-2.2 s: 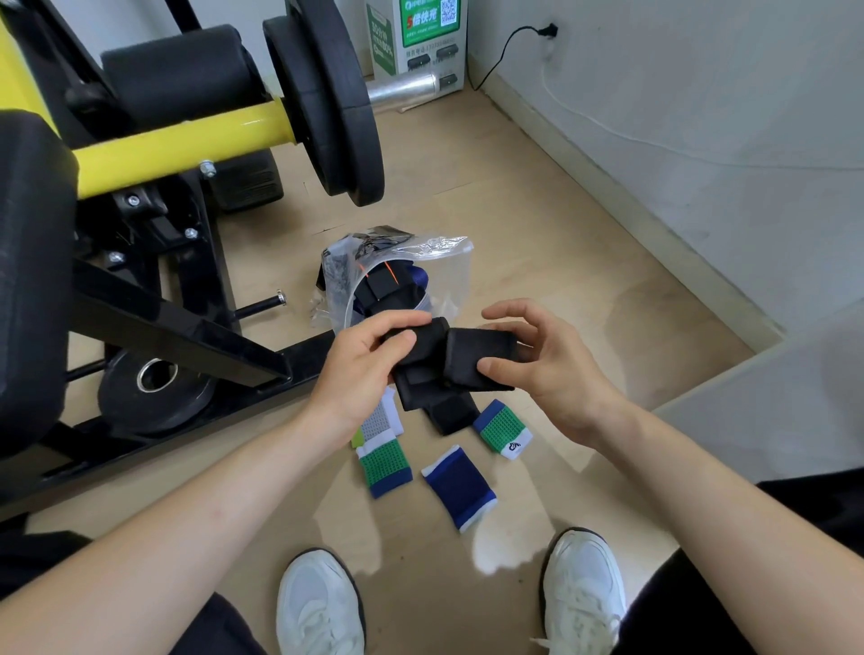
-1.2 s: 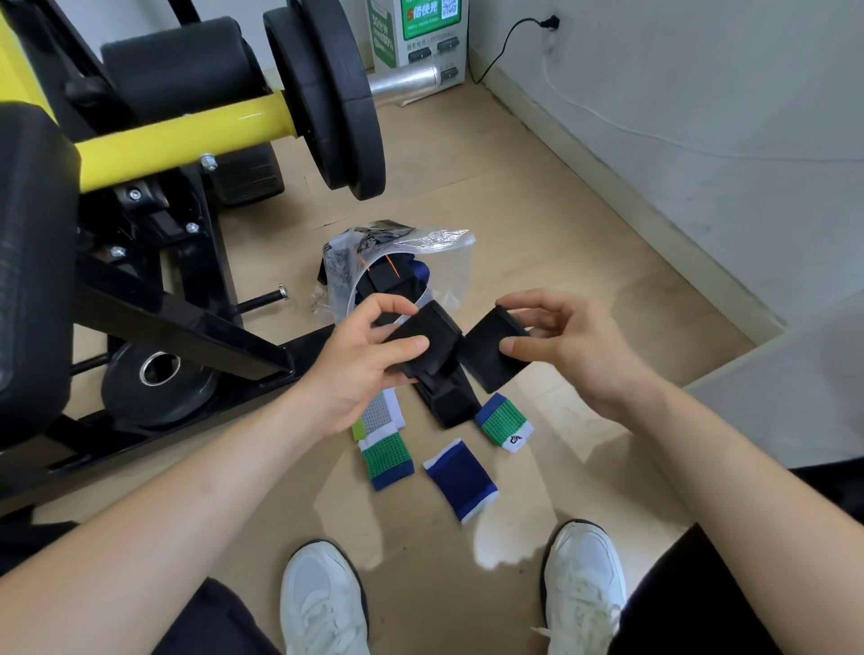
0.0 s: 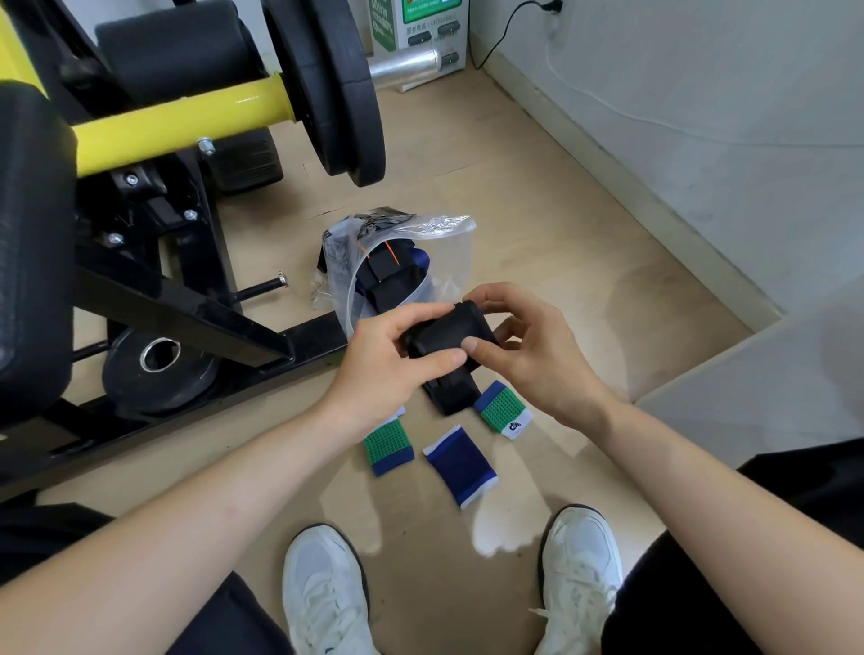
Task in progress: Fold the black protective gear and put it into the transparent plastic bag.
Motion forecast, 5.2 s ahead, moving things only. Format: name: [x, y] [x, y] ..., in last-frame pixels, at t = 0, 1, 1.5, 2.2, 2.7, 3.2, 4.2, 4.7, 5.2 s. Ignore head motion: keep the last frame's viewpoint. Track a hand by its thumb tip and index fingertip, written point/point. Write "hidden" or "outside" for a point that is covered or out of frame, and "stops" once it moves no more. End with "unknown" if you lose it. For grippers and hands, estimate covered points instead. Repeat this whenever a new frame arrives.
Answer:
black protective pad: [450, 335] [432, 287] [365, 253] [336, 263] [391, 285] stops
black protective wrap: [434, 369] [434, 369] [434, 369] [434, 369] [434, 369] [433, 376] [425, 329] [408, 335] [408, 339]
transparent plastic bag: [398, 266] [394, 266] [391, 256] [372, 249] [383, 265] stops
left hand: [458, 354]/[453, 309] [366, 297]/[378, 263] [337, 259]/[347, 196] [317, 263]/[314, 197] [337, 280]/[351, 240] [392, 374]/[407, 349] [414, 337]/[414, 333] [406, 324]/[408, 318] [395, 341]/[401, 317]
right hand: [466, 339]/[469, 303] [443, 292]/[446, 272] [364, 261]/[371, 237] [339, 286]/[337, 265] [408, 311]/[406, 305] [439, 399]/[436, 343] [453, 312]/[435, 291] [437, 346]/[419, 322] [429, 349]/[424, 333]

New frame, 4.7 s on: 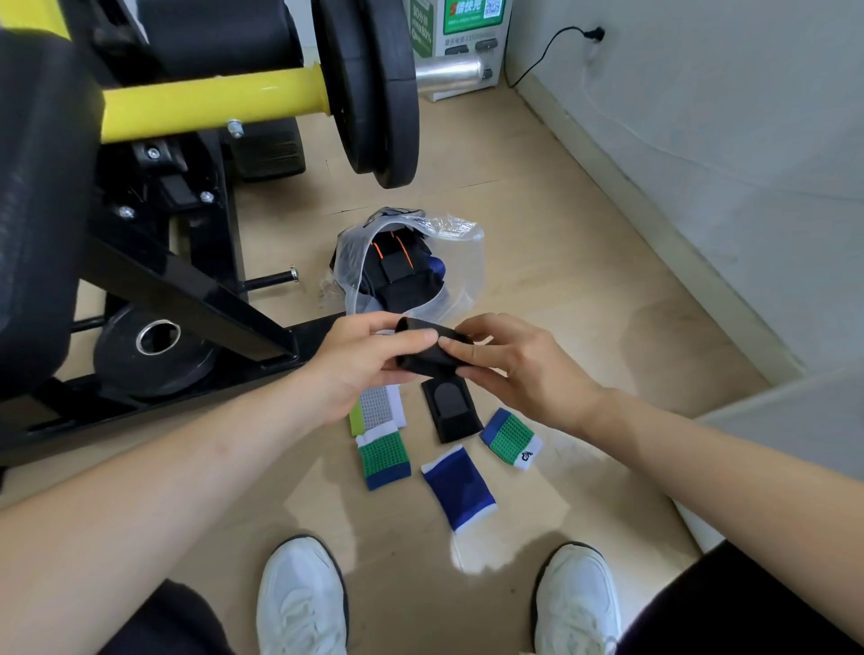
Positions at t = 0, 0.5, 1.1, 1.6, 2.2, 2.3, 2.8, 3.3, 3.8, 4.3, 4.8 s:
black protective wrap: [432, 347] [429, 351] [415, 289] [358, 266] [389, 271] stops
black protective wrap: [451, 408] [451, 408] [451, 408] [451, 408] [451, 408] [451, 404] [446, 402] [455, 378] [431, 383] [426, 350] [425, 277]
left hand: [430, 335]/[431, 329] [413, 351]/[421, 327] [365, 310]/[372, 270] [334, 278]/[340, 235] [372, 307]/[382, 266] [377, 314]/[387, 272] [373, 348]/[382, 324] [435, 380]/[434, 385] [420, 345]/[426, 362] [407, 347]/[400, 329] [412, 272]/[420, 252]
right hand: [460, 362]/[443, 334] [449, 364]/[446, 347] [430, 296]/[426, 280] [366, 293]/[355, 272] [460, 373]/[462, 371] [461, 395]/[459, 370] [453, 389]/[450, 382] [474, 357]/[473, 339] [466, 392]/[450, 366] [461, 366]/[449, 339] [452, 256]/[453, 227]

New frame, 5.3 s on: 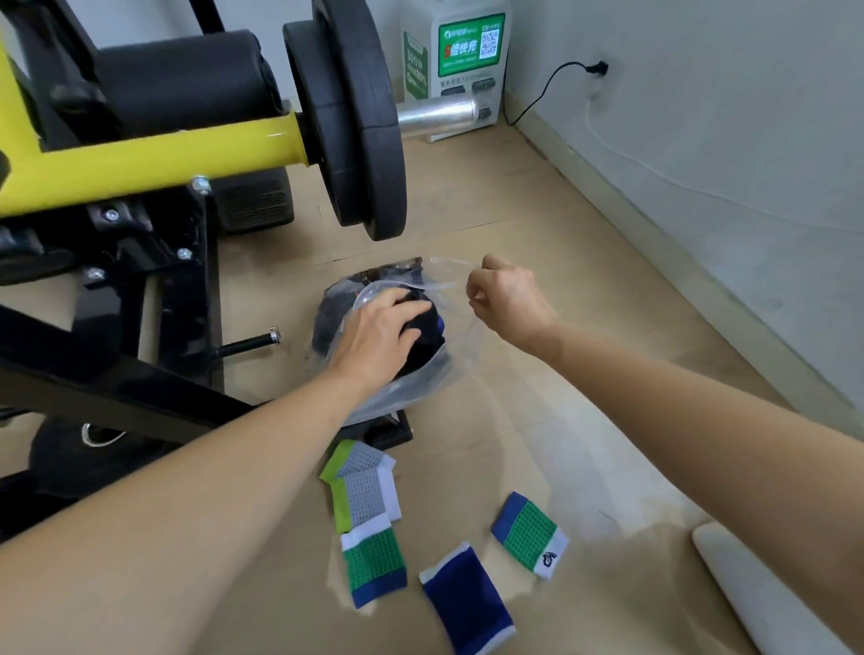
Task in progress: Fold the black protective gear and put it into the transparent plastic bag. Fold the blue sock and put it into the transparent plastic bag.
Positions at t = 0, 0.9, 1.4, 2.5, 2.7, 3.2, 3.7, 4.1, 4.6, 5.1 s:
black protective wrap: [421, 328] [422, 300] [424, 297] [419, 316] stops
blue socks with white trim: [467, 600] [467, 600] [467, 600] [467, 600] [473, 602] [437, 572] [463, 553] [420, 532] [446, 516] [442, 511]
green sock with blue and white ends: [529, 535] [529, 535] [529, 535] [522, 535] [517, 542] [471, 523] stops
left hand: [412, 328]/[424, 299] [437, 333]/[410, 281] [435, 309]/[426, 285] [455, 592]/[444, 539] [450, 582]/[438, 562] [419, 539]/[424, 537] [441, 542]/[447, 554] [403, 515]/[411, 518] [432, 512]/[426, 505] [440, 499]/[432, 488]
right hand: [486, 301]/[482, 302] [496, 293]/[459, 273] [495, 302]/[461, 271] [532, 554]/[531, 507] [530, 552]/[531, 503] [450, 555]/[451, 534] [486, 530]/[473, 526] [524, 504]/[517, 509] [476, 494]/[458, 494] [457, 518]/[450, 491]

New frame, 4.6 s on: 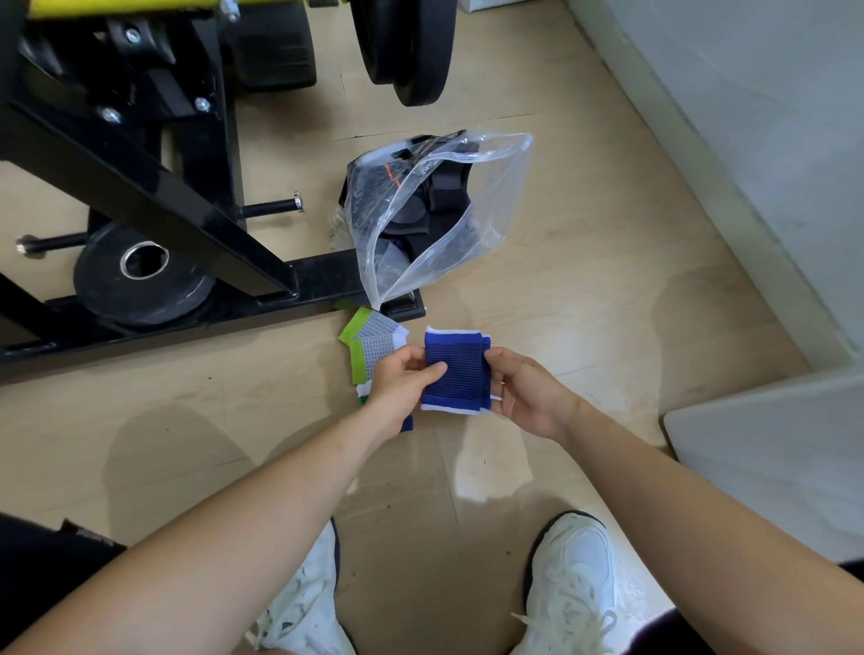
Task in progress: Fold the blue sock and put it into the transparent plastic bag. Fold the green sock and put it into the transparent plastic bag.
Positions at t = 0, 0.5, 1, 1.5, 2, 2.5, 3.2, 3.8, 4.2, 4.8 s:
blue socks with white trim: [456, 370] [455, 361] [494, 315] [490, 326] [473, 306] [503, 264] [401, 181] [414, 199] stops
left hand: [444, 367]/[439, 361] [453, 353]/[446, 345] [459, 310]/[470, 279] [470, 283]/[476, 286] [465, 310]/[461, 284] [392, 268]/[391, 231] [373, 207]/[355, 121] [389, 230]/[386, 148] [379, 269]/[390, 244] [390, 395]/[376, 372]
right hand: [485, 356]/[468, 356] [468, 370]/[463, 350] [523, 320]/[511, 285] [545, 330]/[528, 318] [500, 321]/[498, 301] [517, 275]/[517, 255] [407, 196]/[407, 167] [422, 237]/[421, 205] [465, 324]/[468, 324] [486, 399]/[485, 375]

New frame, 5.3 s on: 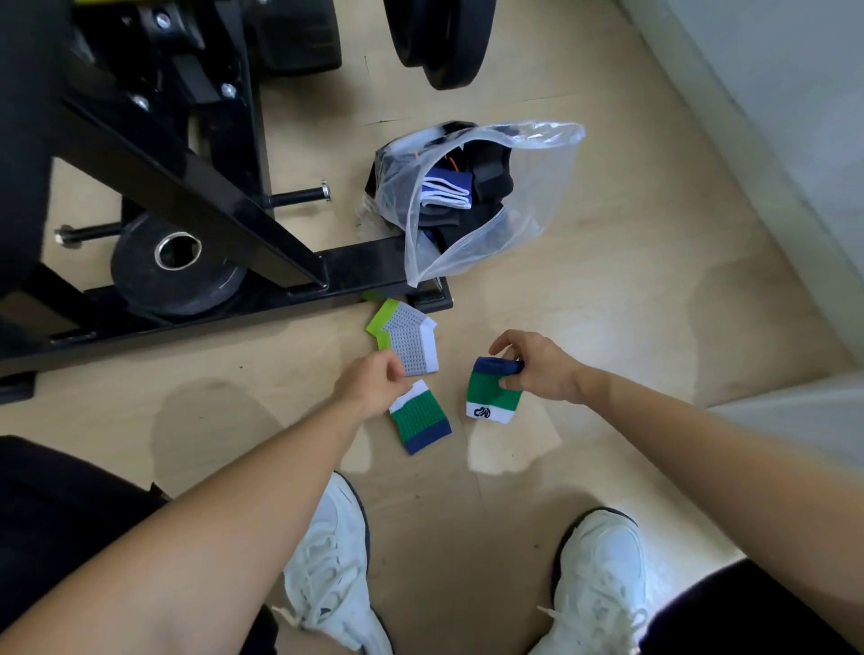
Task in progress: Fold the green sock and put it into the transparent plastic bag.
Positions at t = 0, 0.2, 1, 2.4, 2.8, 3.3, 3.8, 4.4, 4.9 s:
green sock with blue and white ends: [419, 417] [420, 419] [453, 369] [483, 346] [489, 347] [485, 334] [502, 304] [453, 208] [429, 237]
green sock with blue and white ends: [494, 389] [503, 384] [488, 370] [504, 395] stops
left hand: [410, 385]/[399, 379] [414, 402]/[387, 383] [452, 346]/[460, 348] [467, 354]/[480, 333] [477, 355]/[492, 347] [471, 351]/[465, 329] [472, 325]/[465, 309] [395, 223]/[421, 218] [412, 242]/[400, 175]
right hand: [507, 382]/[496, 359] [501, 375]/[495, 364] [493, 363]/[495, 351] [496, 342]/[493, 341] [493, 331]/[490, 335] [500, 331]/[502, 324] [520, 301]/[522, 293] [477, 213]/[459, 199] [450, 254]/[412, 238]

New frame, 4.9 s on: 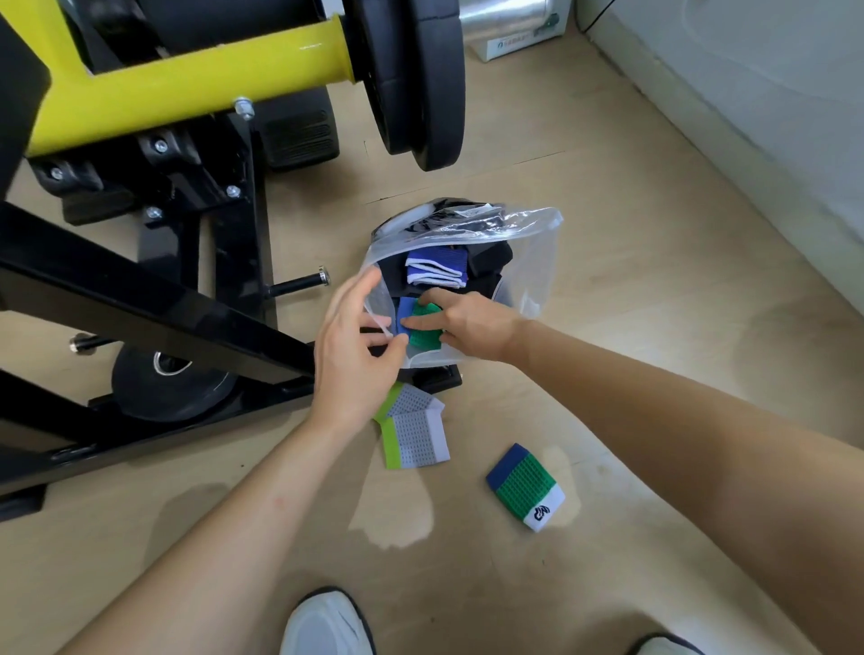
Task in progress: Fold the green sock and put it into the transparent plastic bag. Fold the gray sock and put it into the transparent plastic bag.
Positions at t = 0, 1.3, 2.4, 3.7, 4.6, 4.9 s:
green sock with blue and white ends: [525, 486] [519, 488] [486, 452] [429, 282] [415, 293] [415, 293]
left hand: [399, 335]/[379, 270] [486, 486]/[476, 465] [474, 481]/[487, 449] [401, 318]/[399, 261] [387, 410]/[383, 398] [408, 440]/[397, 399]
right hand: [449, 334]/[408, 321] [523, 480]/[523, 449] [493, 447]/[488, 442] [448, 286]/[432, 267] [476, 388]/[474, 391] [439, 442]/[437, 407]

